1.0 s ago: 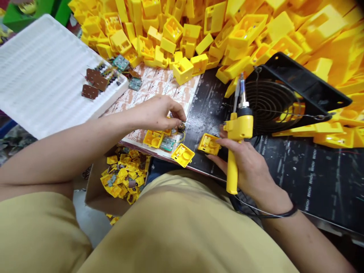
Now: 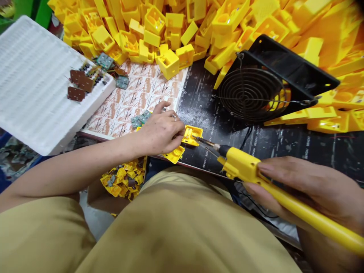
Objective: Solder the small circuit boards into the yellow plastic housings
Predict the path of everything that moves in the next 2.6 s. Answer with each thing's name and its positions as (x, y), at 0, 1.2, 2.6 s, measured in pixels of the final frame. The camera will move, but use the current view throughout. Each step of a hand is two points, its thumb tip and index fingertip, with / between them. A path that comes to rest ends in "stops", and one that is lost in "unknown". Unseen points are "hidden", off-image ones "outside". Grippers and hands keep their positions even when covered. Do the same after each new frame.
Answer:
yellow soldering gun: hidden (249, 156) (228, 157)
left hand: (181, 133)/(177, 137) (180, 134)/(179, 136) (193, 123)/(188, 124)

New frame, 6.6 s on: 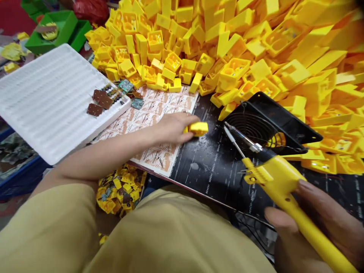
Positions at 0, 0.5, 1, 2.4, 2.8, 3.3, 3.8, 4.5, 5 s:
yellow soldering gun: hidden (221, 151) (214, 152) (214, 154) (222, 153) (221, 150) (225, 145) (194, 148) hidden
yellow plastic housing: (198, 128) (180, 150) (188, 158) (196, 165) (195, 165) (195, 165) (195, 165) (186, 170) (192, 169)
yellow plastic housing: hidden (204, 165) (201, 172) (207, 173) (208, 172) (208, 168) (209, 167) (210, 169) (211, 171)
yellow plastic housing: hidden (163, 134) (158, 132) (171, 158) (179, 162) stops
small green circuit board: (137, 103) (137, 103) (137, 103) (137, 103) (125, 90) (102, 64) (148, 91) (144, 157) (158, 166)
left hand: (193, 131)/(197, 123) (156, 125)/(167, 119) (180, 156)/(186, 150) (172, 168)/(181, 150) (142, 112)/(150, 105) (114, 61)/(110, 62) (156, 88)/(154, 85) (152, 158)/(155, 147) (167, 158)/(165, 159)

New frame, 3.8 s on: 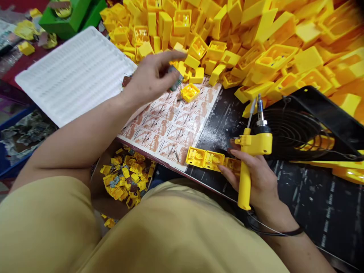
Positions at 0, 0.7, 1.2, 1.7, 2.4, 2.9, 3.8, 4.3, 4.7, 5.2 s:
yellow soldering gun: (254, 144) (219, 144) hidden hidden (252, 193) (253, 188) (233, 183) (237, 171) (240, 162) (244, 152)
yellow plastic housing: (214, 161) (208, 167) (219, 167) (219, 167) (219, 167) (219, 167) (219, 167) (219, 167) (219, 167) (216, 163)
yellow plastic housing: (233, 166) (236, 169) (239, 171) (239, 171) (239, 171) (239, 171) (239, 171) (239, 171) (239, 171) (231, 170)
small green circuit board: (175, 78) (160, 150) (176, 161) hidden hidden hidden hidden hidden (178, 157) (178, 157)
left hand: (184, 75)/(182, 71) (169, 151)/(171, 140) (185, 153)/(183, 154) (187, 158)/(184, 160) (188, 156)/(184, 159) (188, 158)/(187, 160) (191, 150)/(190, 150) (191, 151)/(189, 153) (176, 95)/(178, 86) (129, 16)/(126, 28)
right hand: (219, 166)/(230, 152) (198, 169)/(201, 156) unknown

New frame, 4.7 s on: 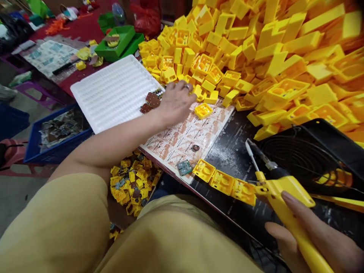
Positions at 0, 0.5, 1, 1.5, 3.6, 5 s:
yellow soldering gun: (247, 180) (252, 171) (264, 173) (294, 184) (287, 233) (281, 222)
yellow plastic housing: (222, 182) (222, 177) (230, 179) (230, 179) (225, 177) (222, 176)
yellow plastic housing: (243, 192) (238, 188) (244, 188) (251, 188) stops
small green circuit board: hidden hidden (217, 189) (225, 193) hidden (203, 176)
left hand: (191, 109)/(193, 102) (162, 50)/(158, 57) (228, 178)/(231, 174) (230, 172)/(235, 173) (212, 171)/(207, 168) (214, 164)/(212, 166)

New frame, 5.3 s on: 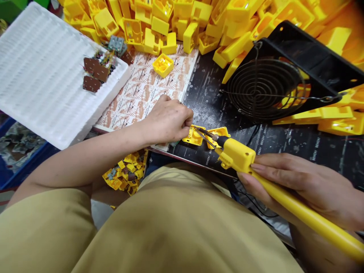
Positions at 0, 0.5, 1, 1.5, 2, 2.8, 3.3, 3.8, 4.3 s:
yellow soldering gun: (237, 156) (236, 142) (236, 130) (236, 120) (228, 120) (232, 123) (206, 119) (206, 116) (227, 108)
yellow plastic housing: (218, 136) (218, 136) (218, 136) (216, 138) (206, 142) (209, 143) hidden hidden hidden
yellow plastic housing: (163, 65) (163, 65) (163, 65) (163, 65) (163, 68) (189, 134) (189, 133) (189, 130) (198, 129)
small brown circuit board: hidden hidden hidden hidden hidden hidden hidden outside (180, 65)
left hand: (184, 126)/(183, 128) (184, 126)/(184, 129) (185, 126)/(185, 127) (189, 149)/(200, 130) (156, 81)/(160, 57) (180, 134)/(191, 128) (98, 13)/(98, 23) outside (184, 51)/(184, 58)

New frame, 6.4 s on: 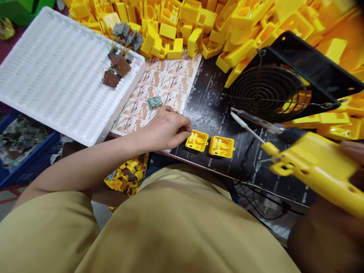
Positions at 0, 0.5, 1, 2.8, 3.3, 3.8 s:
yellow soldering gun: hidden (239, 163) hidden (234, 169) (255, 168) hidden
left hand: (185, 133)/(186, 136) (188, 133)/(187, 136) (189, 132)/(187, 135) (181, 139)/(179, 141) (183, 139)/(179, 140) (175, 118)/(180, 113)

